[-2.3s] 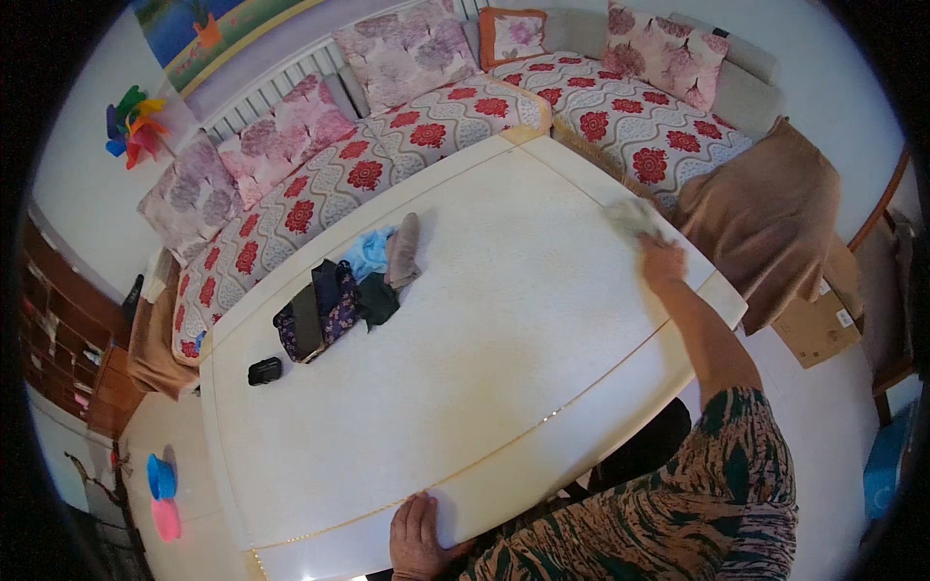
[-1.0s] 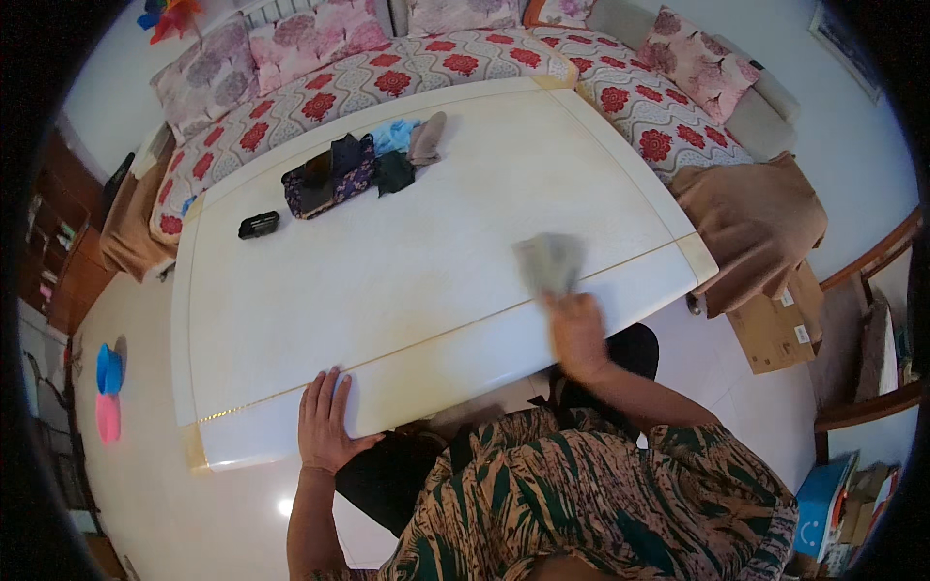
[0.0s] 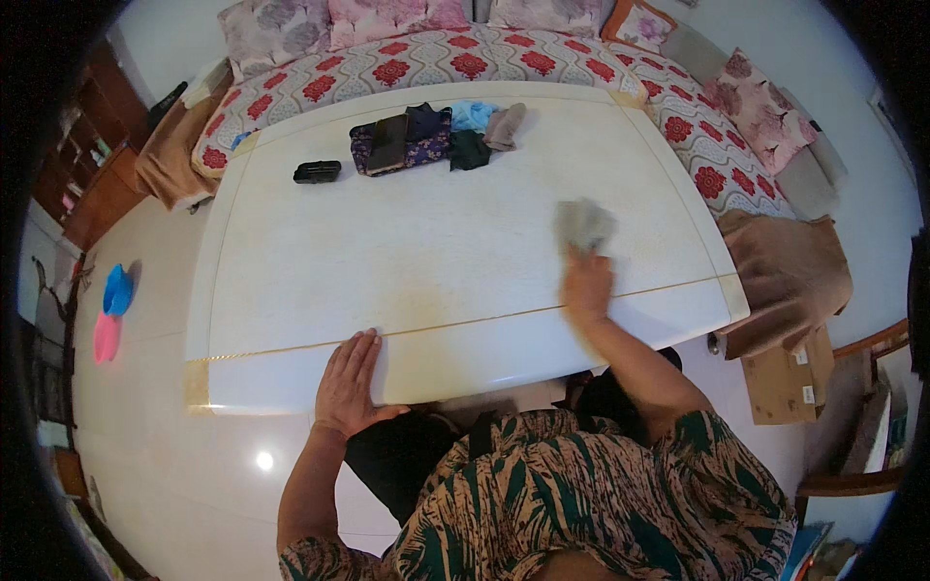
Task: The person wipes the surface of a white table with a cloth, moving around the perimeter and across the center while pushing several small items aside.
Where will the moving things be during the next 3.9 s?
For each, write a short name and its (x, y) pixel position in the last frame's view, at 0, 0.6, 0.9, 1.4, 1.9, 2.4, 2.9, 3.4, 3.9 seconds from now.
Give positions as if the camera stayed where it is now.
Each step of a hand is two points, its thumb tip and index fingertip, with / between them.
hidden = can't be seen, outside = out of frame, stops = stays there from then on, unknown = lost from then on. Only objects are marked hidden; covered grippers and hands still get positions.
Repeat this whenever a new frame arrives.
light grey wiping cloth: (584, 228) (638, 248) (667, 259) (477, 241) (736, 291) (386, 321) (522, 284) (556, 362) (538, 307)
left hand: (407, 408)/(374, 338) (379, 365)/(351, 330) (376, 362)/(351, 330) (351, 368)/(338, 347) (347, 371)/(335, 350) (354, 367)/(341, 344) (379, 402)/(363, 334) (364, 490)/(371, 426) (359, 431)/(365, 363)
right hand: (576, 270)/(571, 248) (651, 291)/(649, 269) (649, 297)/(655, 282) (505, 279)/(487, 264) (709, 305)/(717, 289) (425, 366)/(402, 347) (557, 360)/(543, 307) (598, 431)/(577, 386) (580, 370)/(560, 331)

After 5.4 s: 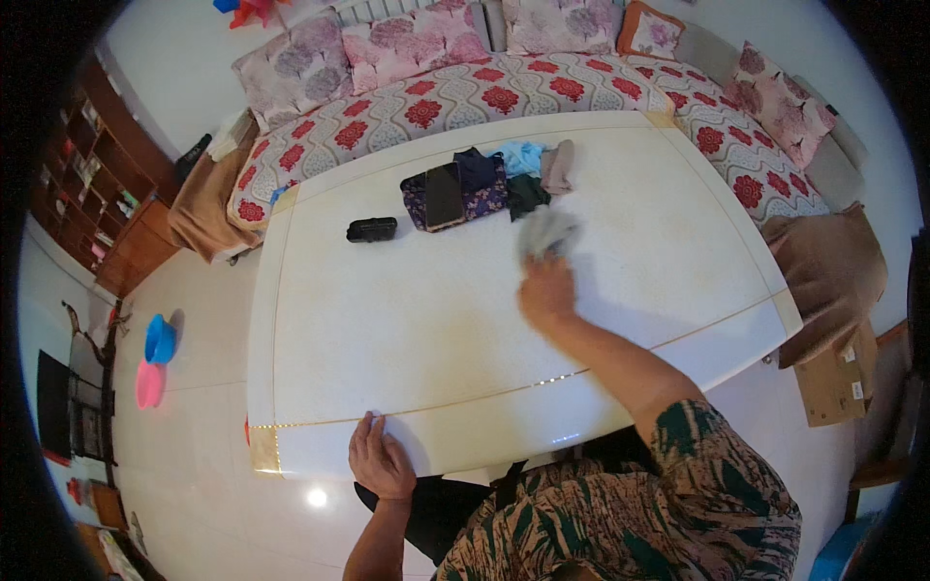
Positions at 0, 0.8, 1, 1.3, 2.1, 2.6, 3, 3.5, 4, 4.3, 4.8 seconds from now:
light grey wiping cloth: (546, 234) (698, 248) (733, 275) (460, 291) (693, 286) (547, 256) (788, 309) (573, 299) (428, 360) (523, 335) (269, 427)
left hand: (387, 439)/(380, 420) (390, 438)/(383, 421) (395, 436)/(388, 418) (387, 431)/(378, 413) (504, 425)/(484, 390) (553, 441)/(565, 387) (560, 447)/(571, 389) (545, 402)/(513, 360) (489, 400)/(442, 372) (532, 400)/(534, 363) (298, 458)/(283, 444)
right hand: (529, 282)/(531, 259) (700, 285)/(702, 269) (711, 293)/(717, 285) (471, 332)/(469, 333) (674, 332)/(675, 316) (570, 293)/(553, 281) (764, 327)/(771, 309) (561, 365)/(561, 331) (551, 366)/(546, 337) (586, 364)/(584, 335) (574, 369)/(577, 334)

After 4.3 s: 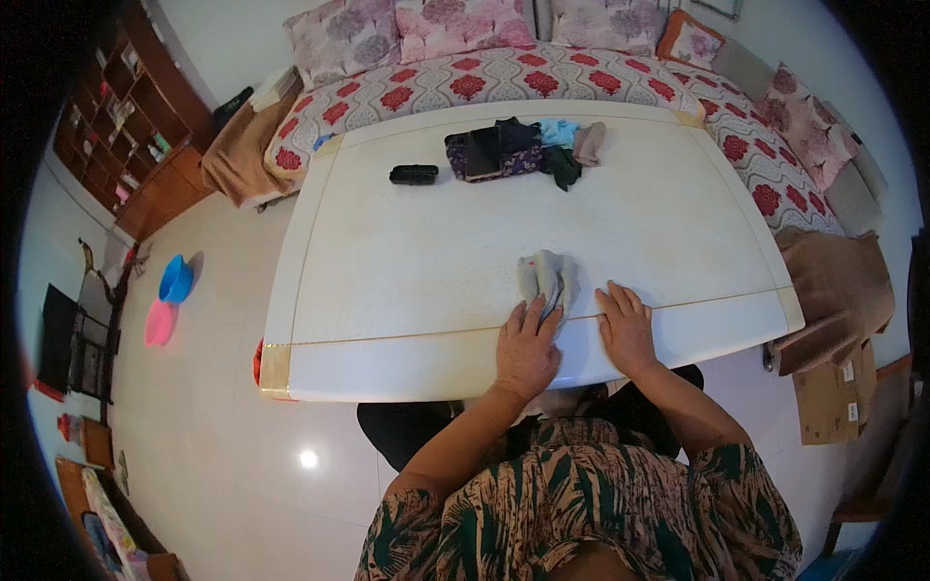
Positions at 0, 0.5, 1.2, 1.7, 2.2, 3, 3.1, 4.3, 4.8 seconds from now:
light grey wiping cloth: (546, 282) (286, 349) (514, 210) (286, 319) (481, 251) (270, 319) (267, 326) (268, 318) (356, 217)
left hand: (547, 346)/(553, 309) (309, 383)/(297, 367) (493, 245)/(504, 229) (302, 354)/(295, 337) (461, 297)/(467, 273) (282, 345)/(270, 334) (283, 354)/(270, 342) (282, 339)/(270, 332) (369, 246)/(361, 229)
right hand: (601, 320)/(602, 293) (590, 323)/(595, 290) (579, 323)/(595, 290) (572, 325)/(588, 290) (550, 316)/(559, 280) (554, 317)/(562, 281) (553, 316)/(561, 280) (549, 317)/(558, 282) (548, 321)/(556, 284)

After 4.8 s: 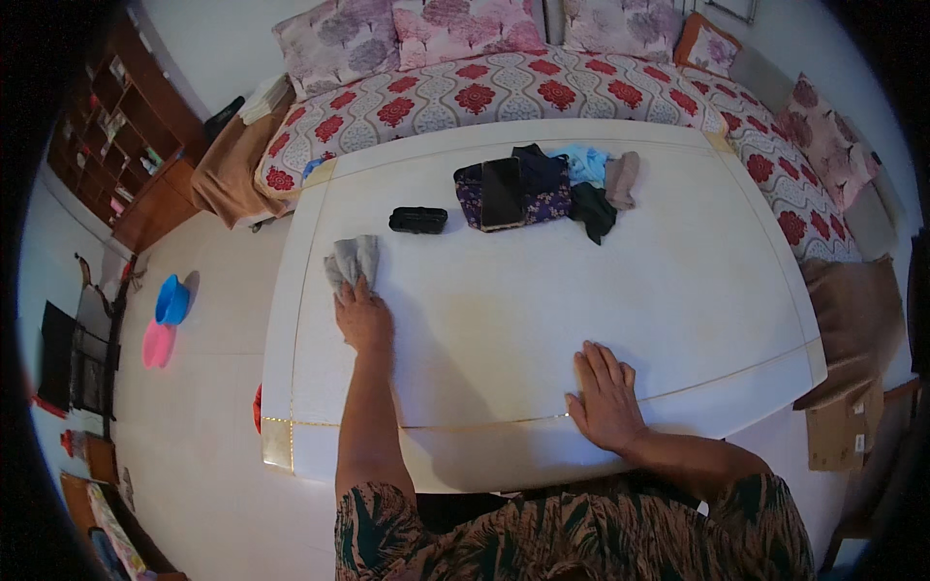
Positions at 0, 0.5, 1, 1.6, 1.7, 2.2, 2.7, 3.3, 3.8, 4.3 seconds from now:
light grey wiping cloth: (353, 264) (568, 295) (296, 357) (631, 288) (592, 294) (453, 347) (581, 345) (770, 317) (572, 347) (680, 233)
left hand: (369, 298)/(360, 278) (543, 342)/(555, 316) (325, 378)/(309, 366) (608, 338)/(620, 309) (556, 338)/(567, 311) (473, 409)/(459, 375) (540, 417)/(536, 389) (488, 434)/(494, 413) (513, 434)/(506, 412) (555, 455)/(561, 403)
right hand: (573, 397)/(583, 355) (576, 388)/(580, 358) (657, 396)/(669, 368) (664, 393)/(670, 371) (663, 392)/(669, 370) (644, 392)/(657, 364) (553, 402)/(574, 354) (752, 363)/(765, 333) (583, 400)/(575, 376) (682, 279)/(675, 254)

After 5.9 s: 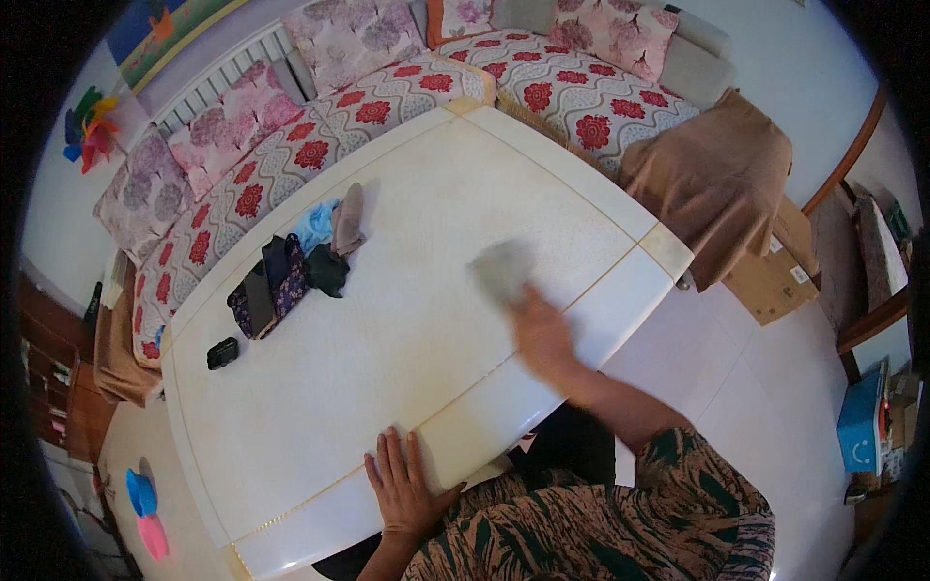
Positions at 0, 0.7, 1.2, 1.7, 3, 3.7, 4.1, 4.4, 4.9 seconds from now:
light grey wiping cloth: (503, 272) (665, 241) (365, 394) (422, 204) (582, 268) (312, 502) (465, 334) (541, 253) (315, 529)
left hand: (460, 486)/(405, 436) (464, 485)/(404, 436) (462, 486)/(402, 440) (422, 478)/(403, 449) (390, 491)/(348, 466) (289, 499)/(274, 490) (267, 528)/(254, 520) stops
right hand: (525, 324)/(513, 304) (633, 269)/(638, 250) (418, 398)/(384, 394) (455, 233)/(437, 221) (595, 325)/(586, 295) (365, 522)/(336, 516) (506, 381)/(478, 363) (514, 303)/(514, 280) (363, 528)/(333, 530)

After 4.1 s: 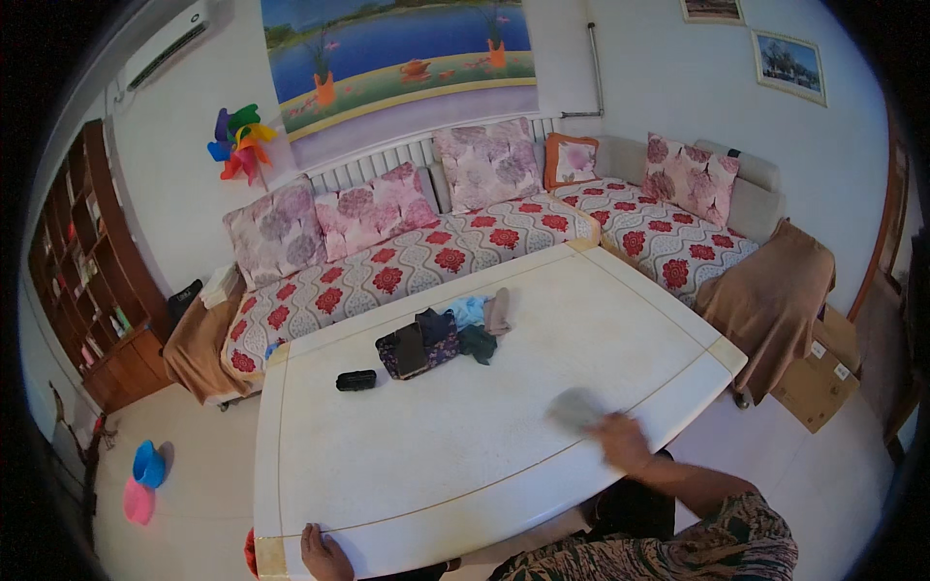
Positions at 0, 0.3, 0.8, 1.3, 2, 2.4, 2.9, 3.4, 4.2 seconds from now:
light grey wiping cloth: (577, 411) (638, 358) (386, 552) (626, 346) (465, 376) (544, 354) (354, 512) (622, 388) (487, 472)
left hand: (323, 542)/(313, 530) (329, 538)/(322, 528) (325, 542)/(321, 532) (327, 546)/(321, 534) (321, 548)/(317, 536) (321, 550)/(319, 538) (319, 544)/(316, 532) (320, 542)/(314, 529) (351, 543)/(347, 529)
right hand: (602, 453)/(583, 434) (613, 396)/(615, 379) (437, 563)/(407, 557) (610, 379)/(613, 362) (501, 412)/(480, 393) (549, 391)/(541, 371) (406, 525)/(379, 516) (622, 430)/(616, 407) (536, 491)/(509, 482)

